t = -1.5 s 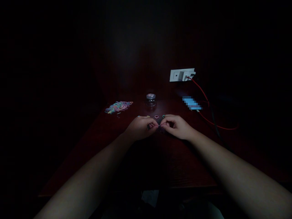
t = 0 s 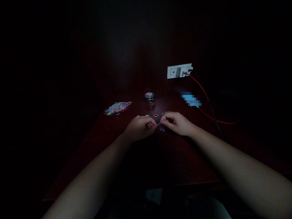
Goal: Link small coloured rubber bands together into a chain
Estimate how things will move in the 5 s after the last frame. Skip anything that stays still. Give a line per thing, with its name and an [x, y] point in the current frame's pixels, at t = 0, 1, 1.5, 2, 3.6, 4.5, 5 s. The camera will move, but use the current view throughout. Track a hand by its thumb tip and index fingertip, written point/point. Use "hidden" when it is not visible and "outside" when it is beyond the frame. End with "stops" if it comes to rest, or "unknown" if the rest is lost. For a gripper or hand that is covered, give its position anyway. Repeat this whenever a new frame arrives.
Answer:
left hand: [155, 128]/[156, 128] [155, 134]/[160, 129] [155, 135]/[162, 129] [155, 136]/[162, 131] unknown
right hand: [161, 123]/[161, 125] [164, 123]/[162, 125] [163, 127]/[162, 126] [162, 129]/[162, 128] [166, 117]/[164, 119] [162, 122]/[161, 122] [159, 127]/[157, 126]

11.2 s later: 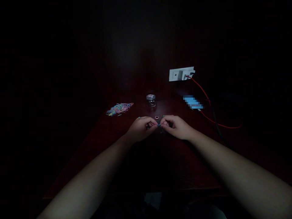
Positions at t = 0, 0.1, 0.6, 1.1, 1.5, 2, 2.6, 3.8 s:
small blue rubber band: [159, 125] [159, 125] [159, 126] [159, 126] [159, 126] [159, 126] [159, 127] [138, 128]
left hand: [157, 127]/[157, 126] [157, 127]/[158, 126] [156, 126]/[157, 126] [157, 127]/[158, 127] [156, 126]/[157, 126] [156, 127]/[157, 127] [156, 126]/[157, 127] [136, 126]/[138, 126]

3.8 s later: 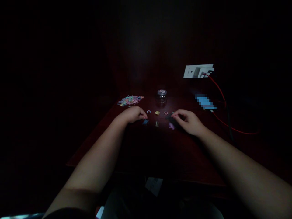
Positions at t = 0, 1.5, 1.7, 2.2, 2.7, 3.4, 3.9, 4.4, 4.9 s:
left hand: [145, 118]/[147, 119] [149, 122]/[146, 120] [149, 119]/[147, 119] [146, 128]/[148, 121] [146, 126]/[149, 121] [143, 122]/[147, 118] [149, 124]/[149, 119] [149, 117]/[146, 117] [134, 110]/[132, 107]

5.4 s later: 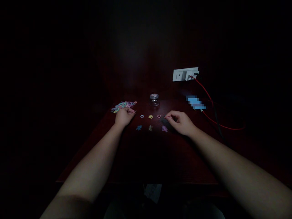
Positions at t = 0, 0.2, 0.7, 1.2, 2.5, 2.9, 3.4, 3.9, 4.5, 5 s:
small yellow-green rubber band: [136, 112] [151, 118] [161, 124] stops
left hand: [135, 114]/[134, 114] [150, 117]/[148, 117] [159, 125]/[157, 124] stops
right hand: [167, 118]/[166, 120] [165, 121]/[164, 121] [163, 127]/[162, 125] [163, 125]/[163, 126] stops

